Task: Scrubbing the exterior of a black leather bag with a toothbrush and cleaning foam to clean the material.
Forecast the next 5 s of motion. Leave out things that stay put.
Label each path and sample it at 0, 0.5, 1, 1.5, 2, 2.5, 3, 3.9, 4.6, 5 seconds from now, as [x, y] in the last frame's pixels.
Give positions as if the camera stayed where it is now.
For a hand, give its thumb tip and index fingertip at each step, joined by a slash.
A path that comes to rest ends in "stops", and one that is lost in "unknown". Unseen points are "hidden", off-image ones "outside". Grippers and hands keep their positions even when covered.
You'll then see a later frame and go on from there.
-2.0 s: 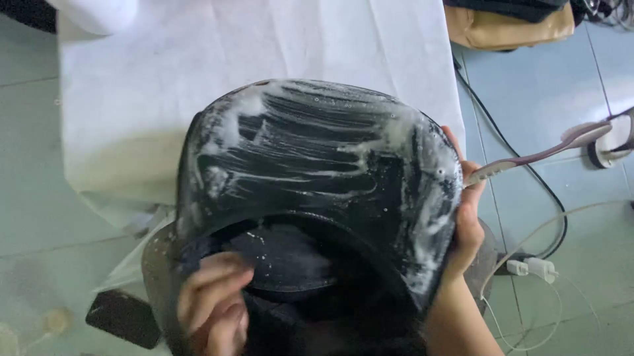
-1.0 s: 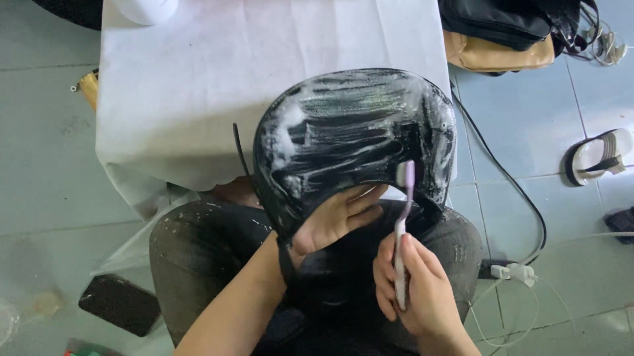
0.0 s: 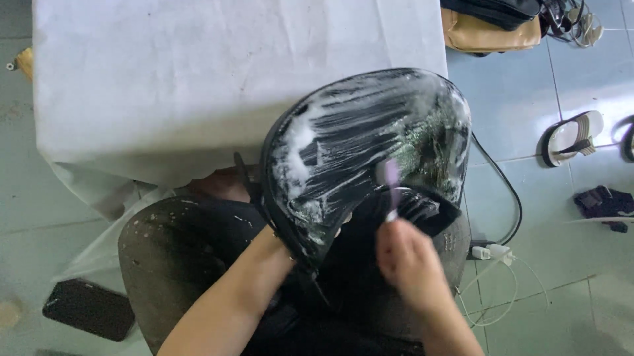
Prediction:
black leather bag: [362, 148] [337, 106] [340, 108] [340, 106] [339, 112] [339, 113] [338, 112] [339, 109] stops
purple and white toothbrush: [393, 213] [378, 173] [345, 195] [332, 202] [401, 165] [402, 163] [388, 155] [330, 201] [357, 173] [327, 219]
left hand: [301, 167]/[332, 167] [300, 147]/[331, 148] [295, 154]/[325, 155] [288, 171]/[315, 171] [294, 176]/[320, 177] [298, 178]/[322, 180] [293, 182]/[316, 183] [282, 189]/[303, 189] stops
right hand: [391, 219]/[387, 253] [379, 187]/[367, 220] [347, 204]/[349, 238] [331, 219]/[336, 244] [401, 174]/[379, 206] [398, 168]/[375, 204] [389, 167]/[381, 206] [335, 201]/[351, 240] [361, 173]/[366, 216] [329, 227]/[344, 258]

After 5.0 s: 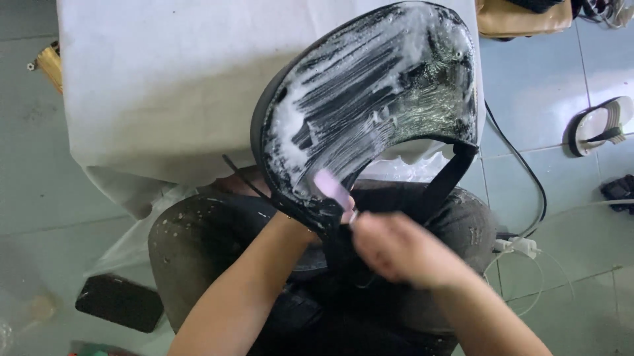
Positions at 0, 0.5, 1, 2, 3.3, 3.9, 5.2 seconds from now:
purple and white toothbrush: [351, 215] [349, 197] [373, 164] [394, 140] [392, 161] [349, 213] [383, 177]
left hand: [298, 180]/[317, 180] [301, 178]/[319, 179] [303, 178]/[319, 179] [295, 183]/[308, 184] [293, 184]/[303, 185] [285, 186]/[294, 187] [282, 187]/[287, 189]
right hand: [354, 222]/[369, 253] [352, 198]/[366, 239] [376, 169]/[377, 214] [400, 136]/[402, 187] [395, 164]/[403, 207] [353, 213]/[374, 256] [390, 184]/[390, 214]

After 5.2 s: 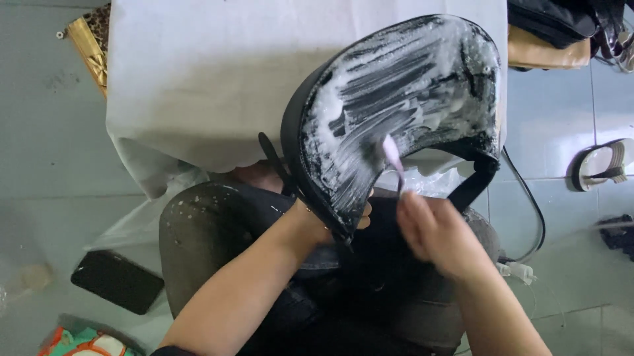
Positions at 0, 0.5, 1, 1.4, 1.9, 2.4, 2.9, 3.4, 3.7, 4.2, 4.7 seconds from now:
black leather bag: [388, 107] [387, 106] [383, 111] [377, 112] [376, 114] [372, 111] [387, 115] [385, 116] [382, 112] [399, 108] [391, 106]
purple and white toothbrush: [401, 186] [367, 216] [419, 182] [495, 179] [484, 174] [403, 176] [362, 203] [359, 210] [482, 131] [455, 122] [413, 188]
left hand: [297, 184]/[301, 187] [300, 175]/[304, 178] [317, 175]/[318, 178] [324, 172]/[323, 177] [325, 174]/[324, 179] [339, 177]/[335, 182] [307, 172]/[304, 176] [313, 169]/[309, 174] [317, 171]/[311, 177] [354, 187]/[339, 195] [355, 190]/[338, 199]
right hand: [407, 193]/[403, 222] [368, 220]/[372, 259] [407, 211]/[411, 208] [473, 206]/[500, 173] [473, 206]/[483, 175] [408, 206]/[401, 212] [380, 233]/[371, 228] [371, 237]/[363, 219] [476, 151]/[477, 163] [465, 157]/[452, 158] [419, 212]/[425, 238]

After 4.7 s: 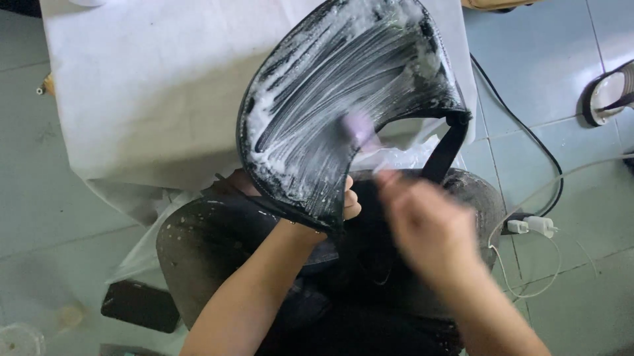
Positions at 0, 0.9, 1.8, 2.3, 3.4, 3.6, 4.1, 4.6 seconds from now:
black leather bag: [342, 89] [342, 94] [343, 92] [349, 92] [351, 81] stops
purple and white toothbrush: [380, 168] [429, 106] [443, 129] [435, 126] [340, 228] [371, 183] [379, 158] [355, 195]
left hand: [324, 182]/[310, 194] [312, 160]/[325, 182] [328, 181]/[321, 192] [319, 161]/[313, 139] [297, 155]/[329, 161] [299, 160]/[330, 164] [302, 163]/[330, 163] [308, 165]/[334, 164]
right hand: [390, 192]/[402, 218] [431, 134]/[426, 141] [438, 151]/[441, 164] [439, 151]/[432, 155] [356, 238]/[355, 236] [379, 200]/[399, 221] [390, 183]/[392, 190] [367, 227]/[365, 229]

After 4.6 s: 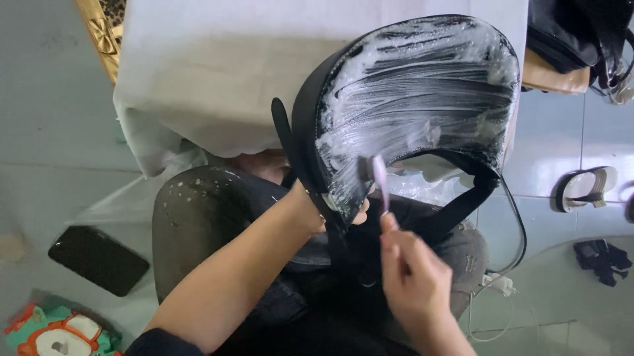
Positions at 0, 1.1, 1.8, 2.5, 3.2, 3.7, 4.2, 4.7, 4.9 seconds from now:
black leather bag: [406, 101] [401, 112] [408, 110] [411, 106] [402, 109] [401, 112] [396, 111] [402, 107] [400, 106]
purple and white toothbrush: [385, 208] [377, 235] [373, 201] [388, 138] [506, 160] [502, 196] [507, 198] [512, 169] [501, 213]
left hand: [332, 165]/[358, 172] [344, 191]/[369, 185] [356, 200]/[364, 193] [350, 195]/[356, 193] [344, 193]/[346, 195] [346, 194]/[345, 198] [346, 188]/[341, 195] [351, 181]/[342, 187] [349, 178]/[338, 186]
right hand: [389, 241]/[386, 242] [383, 260]/[391, 273] [386, 228]/[378, 225] [397, 166]/[386, 163] [497, 192]/[493, 182] [492, 228]/[490, 213] [503, 230]/[498, 217] [508, 199]/[500, 186] [495, 242]/[489, 236]

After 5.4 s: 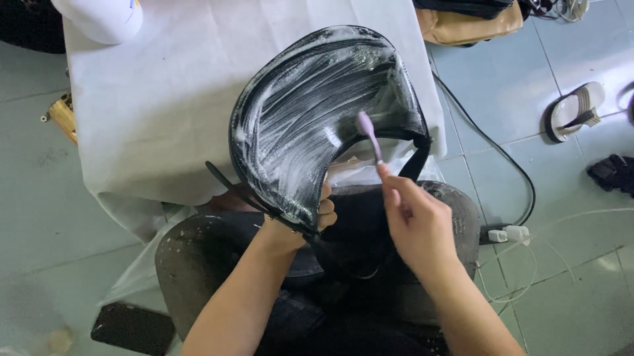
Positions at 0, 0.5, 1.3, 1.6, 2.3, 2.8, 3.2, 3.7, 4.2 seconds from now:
purple and white toothbrush: [379, 161] [345, 196] [340, 201] [332, 218] [340, 231] [375, 164] [368, 167] [339, 184] [401, 154]
left hand: [305, 173]/[303, 190] [295, 168]/[295, 185] [291, 171]/[295, 185] [292, 176]/[298, 189] [293, 176]/[300, 186] [297, 181]/[305, 189] [303, 184]/[311, 191] [311, 185]/[305, 195] [323, 203]/[317, 209]
right hand: [387, 191]/[378, 185] [360, 222]/[355, 219] [355, 227]/[356, 235] [344, 240]/[349, 251] [353, 249]/[353, 260] [386, 189]/[383, 194] [374, 194]/[370, 196] [364, 209]/[373, 232] [408, 183]/[407, 190]

